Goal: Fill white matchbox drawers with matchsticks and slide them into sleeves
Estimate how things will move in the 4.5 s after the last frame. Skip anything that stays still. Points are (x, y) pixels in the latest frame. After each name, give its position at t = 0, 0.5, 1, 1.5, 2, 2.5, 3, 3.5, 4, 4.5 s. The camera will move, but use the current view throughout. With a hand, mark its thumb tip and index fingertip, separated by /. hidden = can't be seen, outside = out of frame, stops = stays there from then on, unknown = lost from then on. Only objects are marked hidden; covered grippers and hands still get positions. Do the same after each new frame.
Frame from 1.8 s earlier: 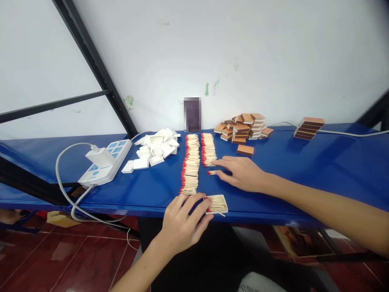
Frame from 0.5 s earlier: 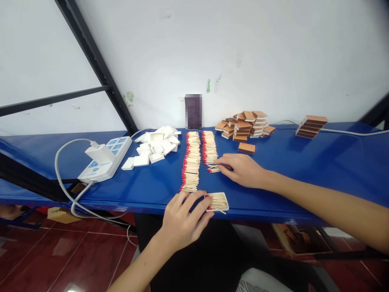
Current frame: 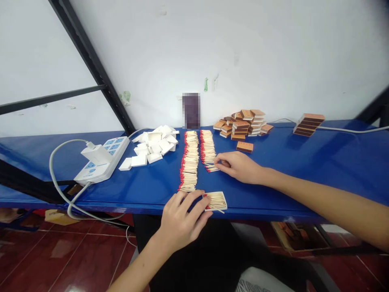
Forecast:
small bunch of red-tipped matchsticks: (213, 169) (214, 169) (214, 170) (216, 172) (217, 172) (218, 171) (221, 172) (222, 171) (223, 171) (214, 187)
left hand: (208, 210)/(210, 199) (208, 210)/(210, 200) (207, 210)/(210, 198) (207, 210)/(209, 202) (196, 208)/(207, 212) (201, 209)/(211, 202) (206, 210)/(208, 201) (206, 210)/(208, 200) (206, 211)/(209, 200) (208, 207)/(204, 190)
right hand: (217, 165)/(217, 168) (220, 168)/(220, 170) (217, 171)/(211, 172) (219, 172)/(217, 174) (219, 172)/(220, 174) (220, 171)/(219, 174) (222, 171)/(222, 173) (225, 170)/(226, 171) (227, 173)/(228, 176) (217, 190)/(219, 194)

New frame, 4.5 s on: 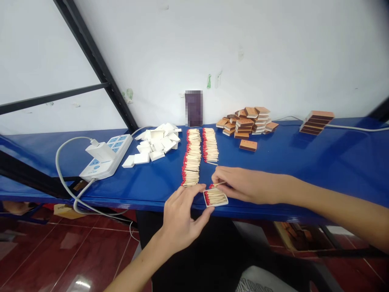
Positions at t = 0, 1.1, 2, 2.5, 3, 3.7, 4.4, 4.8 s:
small bunch of red-tipped matchsticks: (216, 185) (218, 195) (217, 196) hidden hidden hidden hidden hidden
left hand: (210, 205)/(206, 188) (211, 208)/(213, 196) (209, 208)/(212, 203) (209, 209)/(211, 197) (210, 208)/(210, 202) (210, 208)/(210, 199) (209, 209)/(212, 199) (209, 208)/(210, 195)
right hand: (219, 188)/(221, 192) (217, 198)/(216, 199) (222, 194)/(223, 196) (221, 195)/(219, 195) (220, 197)/(219, 195) (220, 199)/(219, 194) (225, 167)/(225, 166) (250, 150)/(250, 147)

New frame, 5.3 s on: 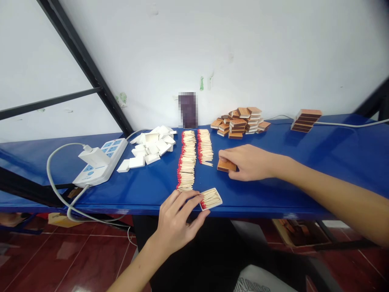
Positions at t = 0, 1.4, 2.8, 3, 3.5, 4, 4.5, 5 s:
orange-brown matchbox sleeve: (227, 165) (207, 210) hidden (302, 131) stops
empty white matchbox drawer: hidden hidden hidden hidden (154, 149) (138, 154) (214, 194) (211, 198)
orange-brown matchbox sleeve: (238, 122) (238, 122) (238, 122) (238, 122) (238, 122) (236, 121) (234, 155) hidden
left hand: (205, 209)/(205, 200) (214, 236)/(204, 194) (158, 160)/(155, 150) (160, 163)/(157, 154) (163, 152)/(159, 149) (142, 150)/(144, 161) (209, 208)/(212, 204) (206, 208)/(210, 204)
right hand: (230, 172)/(230, 167) (217, 219)/(208, 210) unknown

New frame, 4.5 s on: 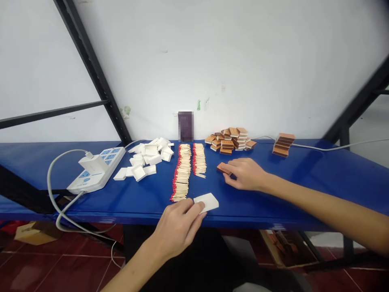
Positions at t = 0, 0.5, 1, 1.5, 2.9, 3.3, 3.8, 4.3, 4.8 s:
empty white matchbox drawer: (206, 203) (204, 208) (204, 208) (204, 208) (205, 212) stops
left hand: (201, 216)/(204, 212) (198, 217)/(202, 213) (197, 215)/(201, 209) (197, 217)/(203, 202) (198, 220)/(203, 207) stops
right hand: (226, 175)/(223, 171) (203, 175)/(204, 172) (200, 176)/(201, 169) (202, 180)/(202, 177) (203, 186)/(205, 185) (205, 182)/(205, 183) (207, 189)/(206, 191) (206, 193)/(207, 195) (205, 187)/(204, 190)

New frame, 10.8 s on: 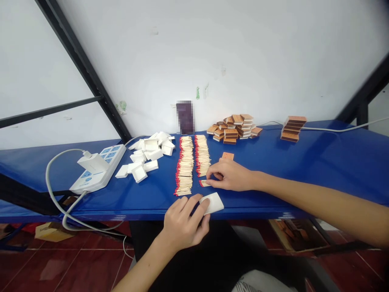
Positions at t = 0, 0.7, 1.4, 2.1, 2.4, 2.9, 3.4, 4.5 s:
right hand: (208, 183)/(211, 184) (207, 182)/(211, 183) (208, 178)/(207, 179) (209, 176)/(209, 182) (211, 178)/(209, 182) (213, 180)/(210, 182) (211, 175)/(209, 179) (211, 176)/(208, 180)

